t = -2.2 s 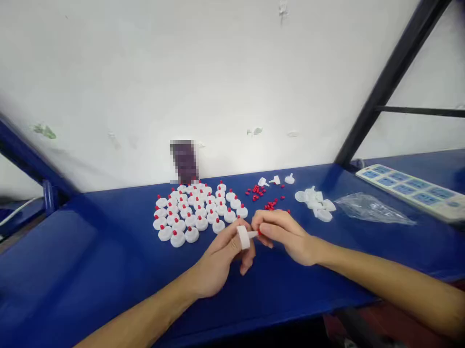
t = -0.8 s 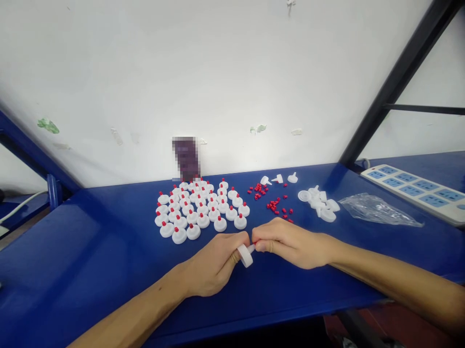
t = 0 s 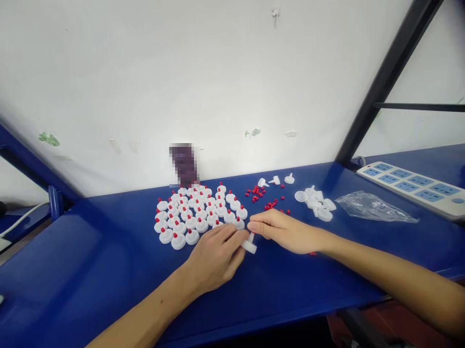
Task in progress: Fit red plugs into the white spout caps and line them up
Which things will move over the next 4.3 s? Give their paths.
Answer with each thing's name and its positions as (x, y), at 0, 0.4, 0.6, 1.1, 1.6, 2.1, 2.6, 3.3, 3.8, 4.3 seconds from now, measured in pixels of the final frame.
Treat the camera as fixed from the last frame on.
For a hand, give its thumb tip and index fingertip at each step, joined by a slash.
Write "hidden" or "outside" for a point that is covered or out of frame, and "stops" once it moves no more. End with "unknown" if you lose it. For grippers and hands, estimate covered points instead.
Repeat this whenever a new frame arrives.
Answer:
white spout cap: (249, 246) (246, 234) (244, 239) (246, 240) (243, 239) (244, 244) (251, 225) (228, 221) stops
small red plug: hidden hidden (252, 230) hidden hidden hidden (253, 218) (228, 215) stops
white spout cap: (276, 180) (276, 180) (276, 180) (276, 180) (276, 180) (276, 180) (276, 180) (276, 180) (275, 180) (258, 192)
left hand: (242, 247)/(249, 239) (237, 237)/(240, 230) (250, 248)/(247, 242) (249, 244)/(242, 241) (254, 243)/(250, 252) (241, 230)/(238, 255) (251, 260)/(250, 266) (258, 275)/(269, 255) (257, 266)/(263, 240) (255, 257)/(260, 236)
right hand: (247, 227)/(268, 235) (253, 232)/(258, 234) (255, 233)/(254, 237) (247, 227)/(264, 236) (248, 225)/(264, 242) (251, 231)/(259, 242) (254, 222)/(256, 225) (265, 195)/(260, 193) (275, 183)/(274, 173) (259, 197)/(256, 188)

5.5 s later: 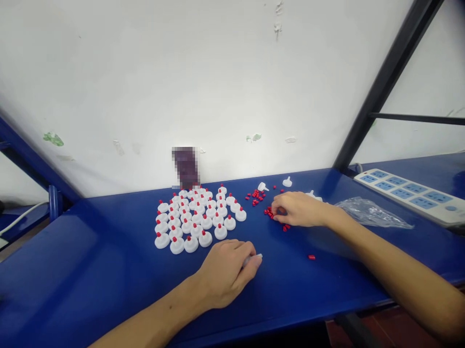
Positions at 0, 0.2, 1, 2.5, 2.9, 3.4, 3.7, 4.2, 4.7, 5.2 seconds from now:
white spout cap: (254, 259) (253, 258) (249, 250) (238, 250) (231, 247) (228, 246) (230, 249) (258, 218) (243, 227) (243, 227)
small red plug: hidden hidden (265, 216) (250, 241) (246, 244) (240, 245) (241, 248) (242, 232) (242, 221) (242, 221)
left hand: (259, 258)/(254, 266) (260, 258)/(254, 264) (257, 255)/(252, 252) (246, 250)/(240, 252) (236, 240)/(234, 246) (229, 237)/(231, 247) (235, 244)/(234, 251) (240, 248)/(249, 250) (255, 266)/(254, 278) (255, 266)/(254, 277)
right hand: (277, 217)/(279, 219) (277, 219)/(276, 218) (263, 220)/(267, 219) (253, 244)/(254, 251) (250, 246)/(254, 260) (239, 245)/(253, 260) (239, 247)/(256, 263) (262, 214)/(273, 221) (272, 196)/(273, 196) (268, 192)/(258, 186)

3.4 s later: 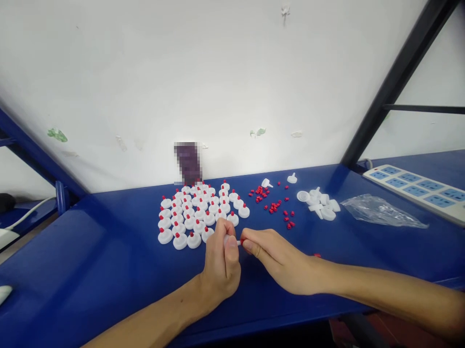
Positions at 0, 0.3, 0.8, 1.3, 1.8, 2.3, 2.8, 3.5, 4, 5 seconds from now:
white spout cap: (231, 243) (236, 243) (266, 213) (250, 220) stops
small red plug: (243, 242) (246, 243) (248, 228) (250, 214) stops
white spout cap: (266, 183) (266, 183) (266, 183) (266, 183) (267, 182) (274, 184) (265, 185) (248, 240) (246, 244) (240, 231)
left hand: (231, 234)/(234, 244) (238, 241)/(237, 248) (243, 245)/(252, 247) (258, 263)/(257, 274) (258, 263)/(257, 274) (260, 263)/(257, 274) (252, 239)/(255, 219) (246, 231)/(251, 225) (241, 228)/(243, 249) (241, 230)/(244, 241)
right hand: (242, 242)/(256, 257) (242, 244)/(259, 261) (267, 210)/(278, 217) (276, 192)/(278, 192) (272, 188)/(262, 182) (278, 186)/(270, 182) (270, 192)/(265, 191) (267, 210)/(275, 210) (268, 208)/(268, 209) (257, 236)/(249, 223)

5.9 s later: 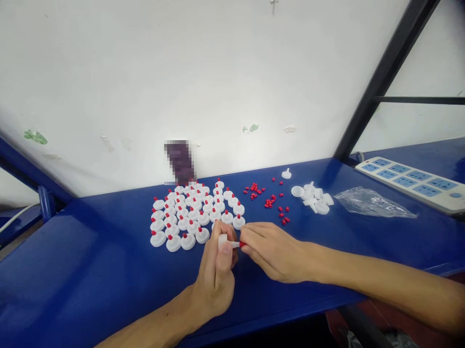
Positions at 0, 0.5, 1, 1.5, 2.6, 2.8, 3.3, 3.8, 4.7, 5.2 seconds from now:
white spout cap: (225, 243) (226, 255) (245, 245) (255, 220) (232, 230) (232, 230) hidden hidden hidden hidden
small red plug: (242, 245) (240, 251) hidden hidden (231, 224) (231, 224) hidden hidden hidden hidden
white spout cap: (297, 191) (297, 191) (297, 191) (297, 191) (298, 191) (273, 187) (238, 237) (242, 243) (241, 243) (240, 240)
left hand: (224, 237)/(230, 249) (235, 261)/(233, 255) (244, 251)/(249, 235) (252, 259)/(260, 245) (255, 266)/(264, 266) (252, 247)/(261, 241) (244, 227)/(249, 225) (249, 238)/(253, 231) (245, 232)/(252, 232) (246, 231)/(251, 233)
right hand: (243, 248)/(250, 259) (240, 254)/(260, 269) (250, 233)/(270, 242) (259, 213)/(268, 219) (296, 189)/(304, 189) (275, 184)/(278, 187) (247, 234)/(255, 232) (265, 200)/(264, 200) (267, 211)/(267, 212) (254, 226)/(263, 235)

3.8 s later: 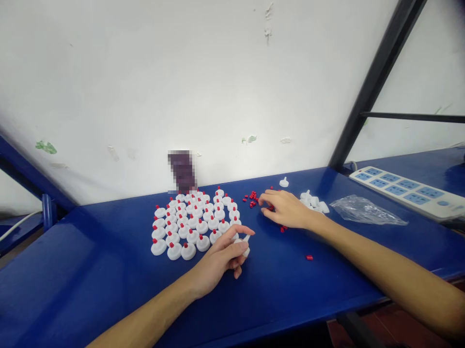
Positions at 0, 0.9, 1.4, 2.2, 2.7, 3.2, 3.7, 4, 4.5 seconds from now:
white spout cap: (243, 246) (242, 247) (241, 244) (233, 243) (235, 244) (234, 239) (233, 244) (228, 242) (227, 247)
small red plug: hidden (262, 215) (258, 222) (250, 235) (252, 240) (249, 238) (246, 238) (244, 243) (243, 243)
left hand: (249, 243)/(253, 237) (246, 237)/(252, 238) (247, 236)/(251, 239) (238, 233)/(240, 241) (240, 233)/(240, 250) (240, 234)/(244, 247) (231, 231)/(239, 250) (237, 238)/(238, 252) (237, 244)/(238, 251)
right hand: (264, 207)/(263, 207) (266, 218)/(266, 218) (254, 232)/(263, 241) (248, 243)/(252, 239) (247, 249)/(253, 243) (250, 255)/(250, 243) (248, 241)/(244, 238) (247, 242)/(251, 248) (246, 243)/(253, 258)

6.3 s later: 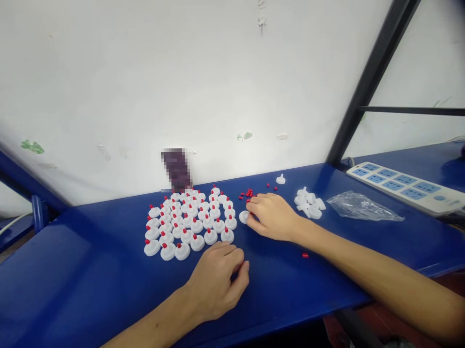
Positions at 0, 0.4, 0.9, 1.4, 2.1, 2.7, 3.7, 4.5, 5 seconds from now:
white spout cap: (245, 217) (245, 219) (240, 225) (233, 221) (226, 211) hidden hidden hidden hidden
small red plug: hidden (246, 213) (241, 218) (234, 215) (226, 204) hidden hidden hidden hidden
white spout cap: (280, 180) (280, 180) (280, 180) (280, 180) (280, 180) (280, 180) (279, 180) (233, 244) (235, 257)
left hand: (245, 262)/(235, 278) (251, 267)/(230, 287) (253, 283)/(236, 288) (259, 288)/(236, 289) (259, 272)/(265, 266) (249, 255)/(258, 254) (241, 243)/(249, 233) (246, 245)/(248, 233) (251, 266)/(241, 256)
right hand: (249, 214)/(257, 219) (249, 216)/(254, 218) (245, 218)/(250, 222) (243, 226)/(245, 228) (246, 222)/(233, 216) (237, 225)/(225, 213) (275, 179)/(275, 177) (255, 202)/(252, 204) (273, 205)/(268, 205)

